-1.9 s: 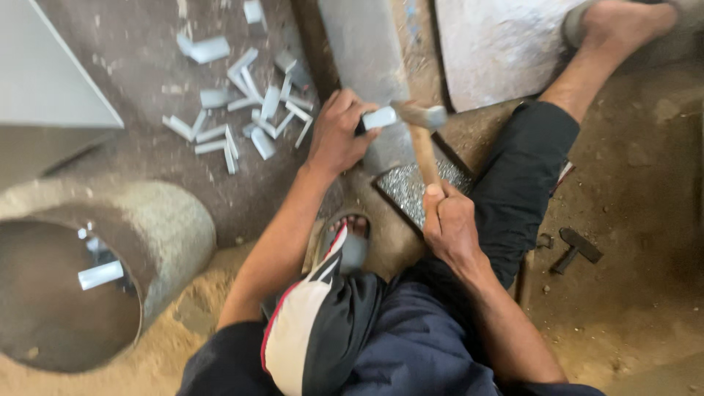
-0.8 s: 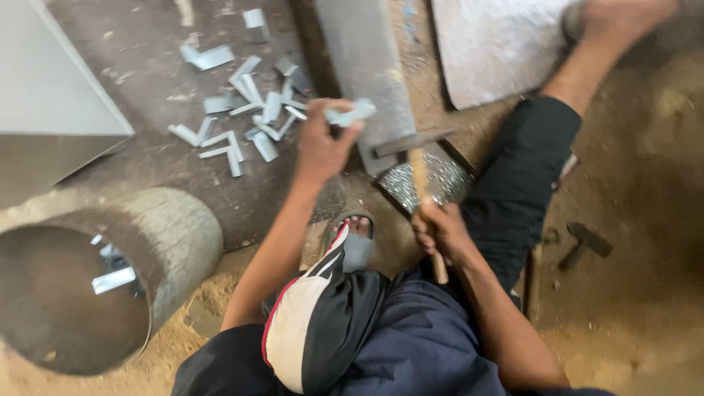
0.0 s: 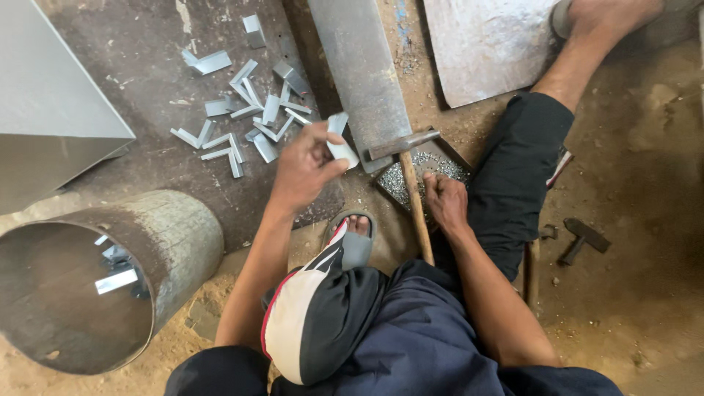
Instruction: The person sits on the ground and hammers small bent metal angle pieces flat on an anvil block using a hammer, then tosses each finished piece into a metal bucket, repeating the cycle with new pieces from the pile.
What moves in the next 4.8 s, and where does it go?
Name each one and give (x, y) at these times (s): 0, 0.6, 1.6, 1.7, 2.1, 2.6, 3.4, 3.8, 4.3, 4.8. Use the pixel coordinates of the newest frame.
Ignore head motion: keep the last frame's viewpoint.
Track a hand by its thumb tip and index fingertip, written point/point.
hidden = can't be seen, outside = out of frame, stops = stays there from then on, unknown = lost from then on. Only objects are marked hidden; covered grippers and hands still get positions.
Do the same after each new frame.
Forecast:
wooden-handled hammer: (410, 181) (410, 181) (409, 174) (413, 174) (420, 140) (404, 131) (433, 155) (412, 186) stops
bent metal angle piece: (340, 140) (354, 130) (364, 117) (365, 117) (367, 118) (366, 119) (363, 119) (76, 218) hidden hidden
bent metal angle piece: (228, 155) (228, 155) (228, 155) (228, 155) (228, 155) (228, 155) (228, 155) (228, 155) (228, 155) (196, 166)
left hand: (347, 163)/(337, 145) (367, 137)/(355, 110) (368, 130)/(361, 106) (368, 129)/(362, 106) (371, 132)/(366, 108) (371, 132)/(364, 109) (367, 131)/(357, 103) (111, 227)/(38, 210) (187, 188)/(168, 173) (225, 163)/(212, 168)
right hand: (423, 167)/(432, 182) (445, 173)/(442, 170) (404, 201)/(424, 188) (415, 206)/(426, 208) (428, 172)/(427, 196) (418, 171)/(424, 195) (439, 176)/(428, 211) (428, 179)/(425, 179) (413, 190)/(410, 187) (421, 186)/(424, 180)

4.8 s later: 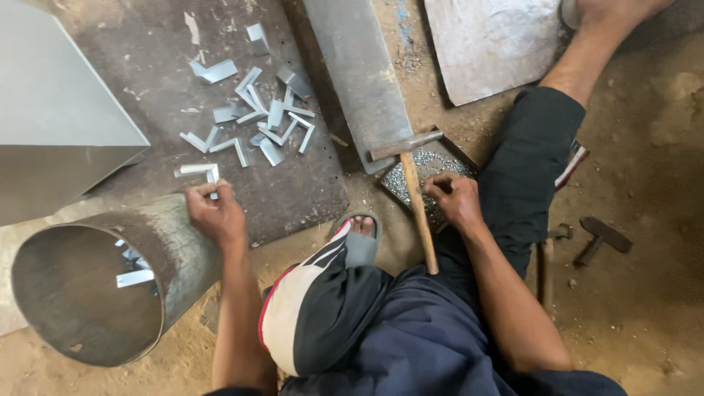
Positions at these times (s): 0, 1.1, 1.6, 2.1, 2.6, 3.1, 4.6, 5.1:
wooden-handled hammer: (414, 187) (414, 187) (414, 187) (421, 173) (407, 134) (420, 146) (411, 187) (411, 187)
bent metal angle piece: (202, 172) (363, 111) (360, 116) (367, 117) (366, 120) (366, 119) (342, 162) (357, 126)
left hand: (228, 168)/(217, 172) (366, 131)/(354, 105) (358, 132)/(353, 105) (364, 135)/(360, 108) (364, 133)/(361, 110) (364, 131)/(360, 111) (358, 189)/(343, 154) (378, 139)/(347, 107)
right hand: (424, 186)/(427, 180) (398, 135)/(400, 132) (391, 117)/(394, 107) (421, 203)/(424, 212) (420, 173)/(425, 189) (432, 174)/(414, 202) (426, 179)/(429, 178) (430, 168)/(431, 161)

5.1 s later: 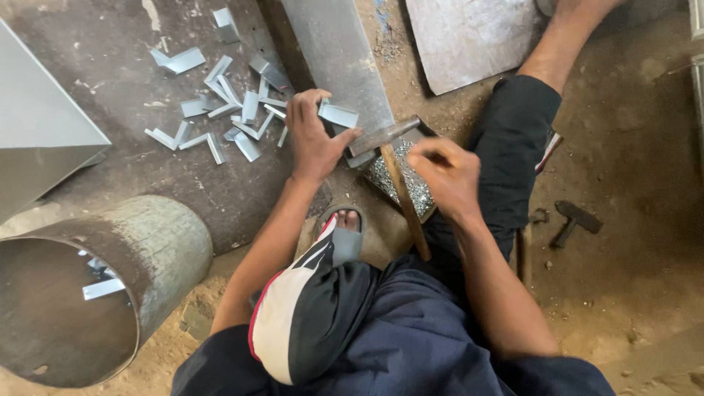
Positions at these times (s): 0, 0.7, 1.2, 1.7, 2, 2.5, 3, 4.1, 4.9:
wooden-handled hammer: (396, 176) (396, 176) (397, 163) (391, 124) (386, 124) (399, 124) (413, 133) (389, 174) (389, 174)
bent metal angle piece: (282, 121) (282, 121) (282, 121) (282, 121) (282, 121) (282, 121) (282, 121) (282, 121) (349, 108)
left hand: (360, 128)/(326, 94) (336, 124)/(323, 106) (347, 121)/(337, 101) (349, 119)/(340, 102) (348, 119)/(340, 102) (349, 119)/(339, 104) (347, 115)/(335, 96) (286, 142)/(265, 125) (320, 122)/(335, 87)
right hand: (415, 157)/(415, 150) (367, 103)/(368, 91) (403, 199)/(409, 205) (411, 164)/(412, 183) (405, 163)/(408, 175) (416, 161)/(401, 190) (416, 164)/(406, 195) (401, 183)/(404, 175) (427, 178)/(429, 177)

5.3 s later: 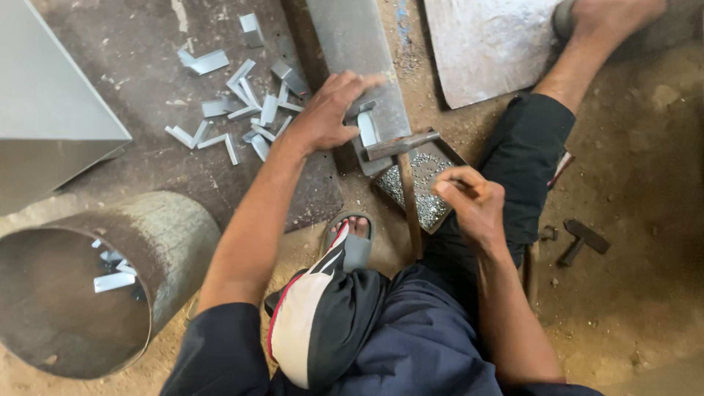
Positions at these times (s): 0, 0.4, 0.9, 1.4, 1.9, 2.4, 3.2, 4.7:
wooden-handled hammer: (407, 181) (407, 181) (407, 181) (424, 162) (419, 147) (413, 135) (429, 162) (410, 190)
bent metal angle piece: (365, 123) (364, 115) (365, 116) (370, 117) (370, 118) (368, 118) (361, 113) (350, 118)
left hand: (355, 130)/(379, 80) (365, 128)/(357, 99) (365, 128)/(358, 110) (370, 130)/(364, 110) (369, 129)/(364, 111) (368, 131)/(364, 114) (361, 126)/(352, 108) (373, 120)/(343, 85)
right hand: (440, 185)/(439, 180) (399, 128)/(398, 127) (412, 146)/(423, 140) (428, 196)/(425, 211) (428, 182)/(427, 196) (425, 181)/(424, 202) (437, 190)/(423, 221) (417, 155)/(416, 148)

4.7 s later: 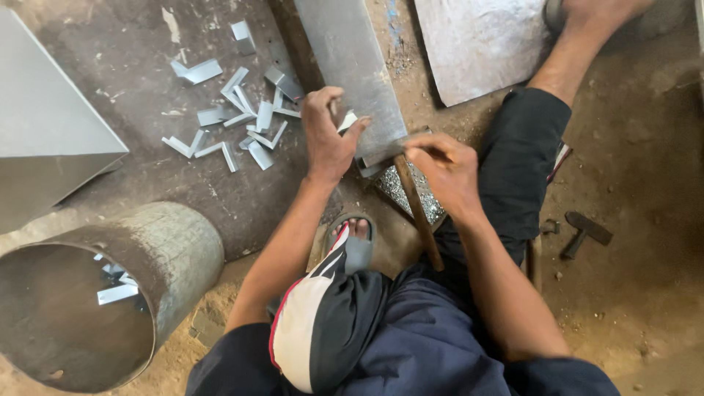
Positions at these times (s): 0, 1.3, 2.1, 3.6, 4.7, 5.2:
wooden-handled hammer: (409, 189) (425, 162) (400, 145) (407, 180) (408, 185) (408, 185)
bent metal angle piece: (345, 119) (357, 126) (362, 125) (277, 154) (138, 297) (138, 297)
bent metal angle piece: (283, 82) (283, 82) (283, 82) (283, 82) (276, 51) (346, 117)
left hand: (368, 120)/(336, 86) (363, 136)/(350, 107) (363, 134)/(354, 112) (297, 166)/(238, 128) (288, 51)/(266, 35) (342, 126)/(330, 96)
right hand: (415, 153)/(413, 146) (434, 200)/(429, 220) (421, 182)/(423, 192) (422, 189)/(412, 212) (426, 171)/(430, 183) (433, 173)/(433, 169)

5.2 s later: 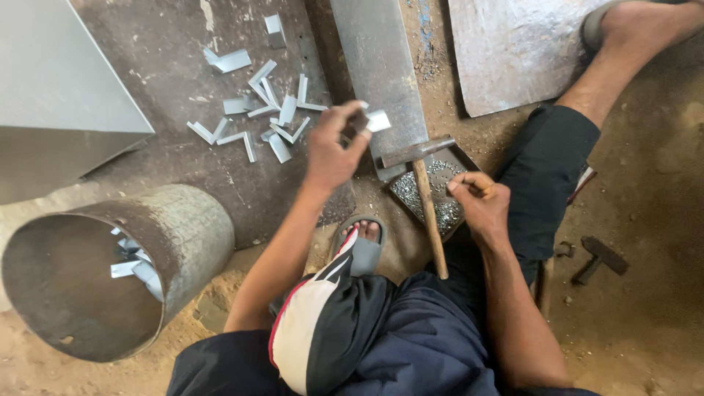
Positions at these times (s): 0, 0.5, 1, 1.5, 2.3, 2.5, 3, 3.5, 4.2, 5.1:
wooden-handled hammer: (425, 192) (425, 192) (422, 184) (434, 144) (440, 149) (459, 146) (432, 177) (425, 192) stops
bent metal angle piece: (368, 119) (373, 124) (382, 122) (386, 122) (383, 122) (386, 120) (370, 123) (339, 181) (375, 115) (380, 126)
left hand: (363, 128)/(355, 97) (373, 137)/(369, 112) (382, 134)/(379, 111) (385, 135)/(382, 110) (386, 133)/(379, 112) (386, 135)/(382, 114) (371, 137)/(362, 120) (341, 217)/(343, 184) (382, 126)/(372, 99) (383, 137)/(378, 114)
right hand: (450, 183)/(451, 179) (401, 114)/(400, 114) (418, 218)/(433, 214) (445, 185)/(444, 205) (446, 184)/(429, 214) (454, 192)/(442, 214) (443, 199)/(432, 229) (425, 198)/(418, 182) (455, 184)/(453, 179) (421, 175)/(437, 168)

